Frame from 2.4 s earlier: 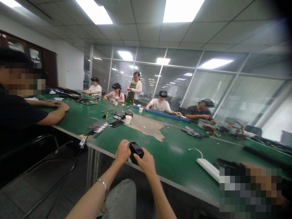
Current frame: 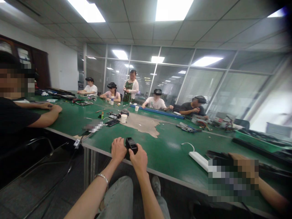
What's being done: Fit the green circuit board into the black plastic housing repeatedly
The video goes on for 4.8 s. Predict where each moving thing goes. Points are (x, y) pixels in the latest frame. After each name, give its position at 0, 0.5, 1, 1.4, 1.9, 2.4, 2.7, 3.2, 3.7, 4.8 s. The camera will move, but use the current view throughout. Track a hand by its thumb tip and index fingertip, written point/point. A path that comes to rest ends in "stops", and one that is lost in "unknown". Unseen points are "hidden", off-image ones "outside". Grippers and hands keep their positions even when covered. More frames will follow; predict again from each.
black plastic housing: (131, 145) (132, 148) (141, 138) (146, 148) (146, 148) (147, 149) (140, 143) (133, 143) (131, 147) (133, 142)
left hand: (123, 144)/(125, 139) (125, 145)/(125, 142) (123, 145)/(124, 142) (123, 145)/(125, 143) (125, 146)/(127, 146) (126, 145)/(128, 143) (125, 145)/(127, 144) (124, 145)/(125, 144) stops
right hand: (132, 149)/(136, 144) (132, 151)/(136, 145) (142, 142)/(146, 138) (146, 150)/(154, 145) (146, 151)/(151, 146) (148, 150)/(153, 147) (142, 146)/(145, 143) (133, 145)/(137, 140) (130, 151)/(135, 145) (134, 143)/(138, 139)

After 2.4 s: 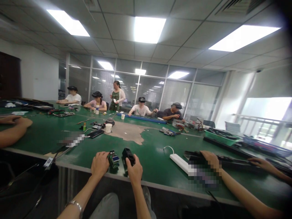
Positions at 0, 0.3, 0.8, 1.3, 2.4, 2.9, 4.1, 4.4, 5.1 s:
black plastic housing: (128, 158) (121, 153) (114, 153) (112, 158) (114, 152) (127, 156) (112, 157) (111, 160) (126, 153)
right hand: (129, 158)/(134, 155) (123, 155)/(127, 152) (113, 155)/(118, 150) (111, 162)/(116, 155) (114, 153)/(119, 149) (127, 157)/(132, 153) (112, 160)/(116, 154) (111, 164)/(114, 159) (126, 154)/(131, 150)

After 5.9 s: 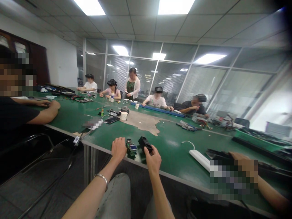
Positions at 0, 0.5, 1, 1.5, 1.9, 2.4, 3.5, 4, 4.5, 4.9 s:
black plastic housing: (145, 145) (133, 142) (131, 146) (132, 144) (148, 139) (150, 147) (135, 143) (131, 145) (130, 146) (137, 137)
right hand: (146, 148)/(151, 145) (133, 145)/(138, 140) (130, 150)/(137, 143) (131, 146)/(136, 140) (150, 141)/(155, 139) (151, 148)/(156, 144) (137, 144)/(141, 140) (131, 148)/(134, 143) (130, 148)/(136, 142) (137, 141)/(143, 135)

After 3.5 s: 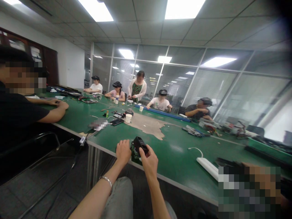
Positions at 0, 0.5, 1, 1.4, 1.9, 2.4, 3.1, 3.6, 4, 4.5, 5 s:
black plastic housing: (141, 147) (136, 149) (135, 149) (142, 141) (153, 150) (152, 151) (139, 145) (135, 149) (135, 148) (158, 143) (152, 152)
right hand: (142, 148)/(146, 144) (136, 152)/(139, 147) (135, 152)/(141, 146) (143, 145)/(149, 139) (153, 153)/(161, 149) (153, 155)/(158, 150) (141, 149)/(145, 144) (136, 153)/(139, 147) (136, 151)/(139, 146) (161, 146)/(166, 145) (153, 153)/(163, 148)

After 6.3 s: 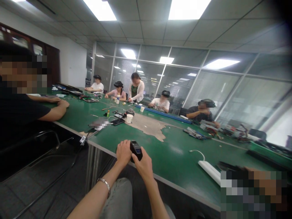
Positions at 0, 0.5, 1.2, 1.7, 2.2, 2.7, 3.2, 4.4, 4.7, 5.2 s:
black plastic housing: (136, 150) (136, 147) (148, 149) (148, 149) (139, 145) (137, 148) (139, 143) (148, 152) (150, 146) (139, 144)
left hand: (129, 145)/(131, 143) (134, 160)/(130, 136) (138, 163)/(133, 138) (140, 160)/(133, 136) (139, 159)/(132, 134) (136, 157)/(132, 135) (139, 157)/(131, 134) (140, 159)/(134, 135) (141, 159)/(134, 135) (130, 148)/(127, 133)
right hand: (136, 154)/(141, 147) (136, 149)/(142, 144) (148, 151)/(157, 147) (149, 150)/(153, 149) (140, 147)/(143, 144) (137, 150)/(140, 149) (139, 144)/(145, 139) (148, 154)/(155, 150) (152, 148)/(156, 147) (139, 146)/(144, 142)

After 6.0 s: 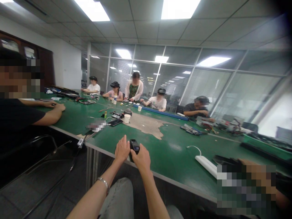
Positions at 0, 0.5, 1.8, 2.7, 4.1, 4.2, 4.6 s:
black plastic housing: (134, 147) (136, 143) (149, 148) (133, 147) (147, 150) stops
left hand: (128, 142)/(126, 135) (127, 142)/(127, 138) (127, 146)/(130, 143) (127, 145)/(128, 142) (129, 145)/(130, 146) stops
right hand: (133, 151)/(139, 145) (136, 145)/(142, 140) (149, 150)/(154, 148) (134, 151)/(136, 148) (146, 151)/(155, 147) (147, 152)/(157, 148) (146, 154)/(153, 150)

